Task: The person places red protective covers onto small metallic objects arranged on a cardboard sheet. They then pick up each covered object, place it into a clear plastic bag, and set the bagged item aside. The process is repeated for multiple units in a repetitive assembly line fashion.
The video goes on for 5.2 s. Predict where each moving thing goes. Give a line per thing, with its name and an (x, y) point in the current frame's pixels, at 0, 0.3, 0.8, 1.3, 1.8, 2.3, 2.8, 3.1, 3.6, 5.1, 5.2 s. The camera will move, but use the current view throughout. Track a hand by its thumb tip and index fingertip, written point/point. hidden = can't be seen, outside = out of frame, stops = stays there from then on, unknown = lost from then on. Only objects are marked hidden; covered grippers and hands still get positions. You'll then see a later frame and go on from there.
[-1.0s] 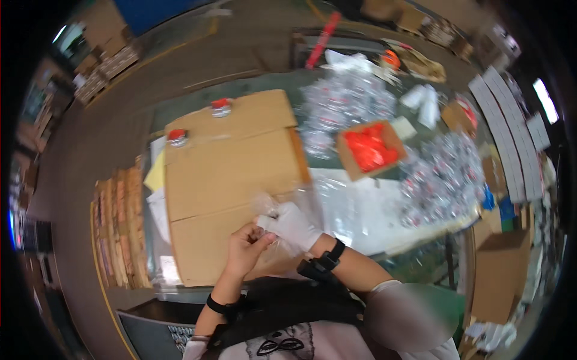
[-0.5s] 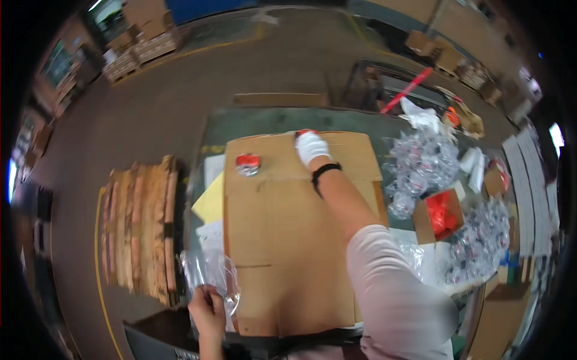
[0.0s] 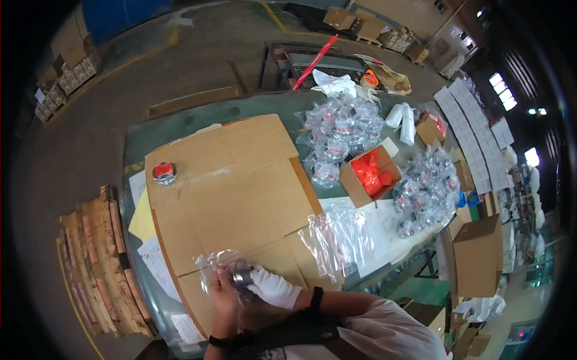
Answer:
round metal part with red cover: (241, 274) (237, 286) (256, 297) (252, 296) (394, 222) (392, 215) stops
round metal part with red cover: (164, 173) (164, 173) (164, 173) (164, 173) (164, 173) (164, 173) (164, 173) (167, 176) (239, 289) (333, 280) (392, 241)
clear plastic bag: (225, 273) (233, 280) (256, 290) (248, 293) (393, 222) (392, 215) stops
clear plastic bag: hidden hidden hidden hidden hidden (350, 234) (141, 299) (183, 269) (218, 288) (332, 277) (388, 241)
left hand: (228, 270)/(235, 265) (256, 294)/(253, 285) (261, 302)/(255, 295) (244, 298)/(238, 289) (350, 241)/(342, 241) (350, 252)/(343, 243) (150, 331)/(151, 322) (196, 295)/(197, 292) (227, 291)/(225, 286) (322, 284)/(316, 271) (377, 256)/(371, 243)
right hand: (245, 283)/(244, 265) (240, 278)/(237, 279) (265, 291)/(260, 280) (256, 292)/(254, 287) (392, 227)/(394, 224) (357, 239)/(355, 238) (175, 203)/(177, 203) (171, 177)/(176, 177) (251, 292)/(246, 283) (335, 281)/(331, 271) (402, 245)/(399, 235)

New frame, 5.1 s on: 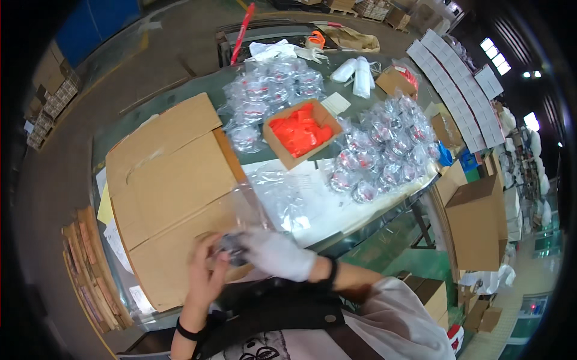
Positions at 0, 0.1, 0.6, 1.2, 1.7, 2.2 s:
round metal part with red cover: (233, 248) (316, 204) (353, 120) (355, 95) (434, 224) (451, 240)
clear plastic bag: (234, 246) (313, 205) (352, 120) (354, 99) (431, 227) (449, 239)
left hand: (220, 253)/(214, 238) (282, 222)/(276, 206) (348, 183)/(339, 165) (354, 185)/(345, 171) (387, 156)/(372, 137) (346, 132)/(333, 120)
right hand: (239, 250)/(235, 240) (334, 210)/(331, 197) (368, 118)/(367, 120) (357, 96)/(355, 91) (434, 228)/(430, 217) (449, 240)/(448, 232)

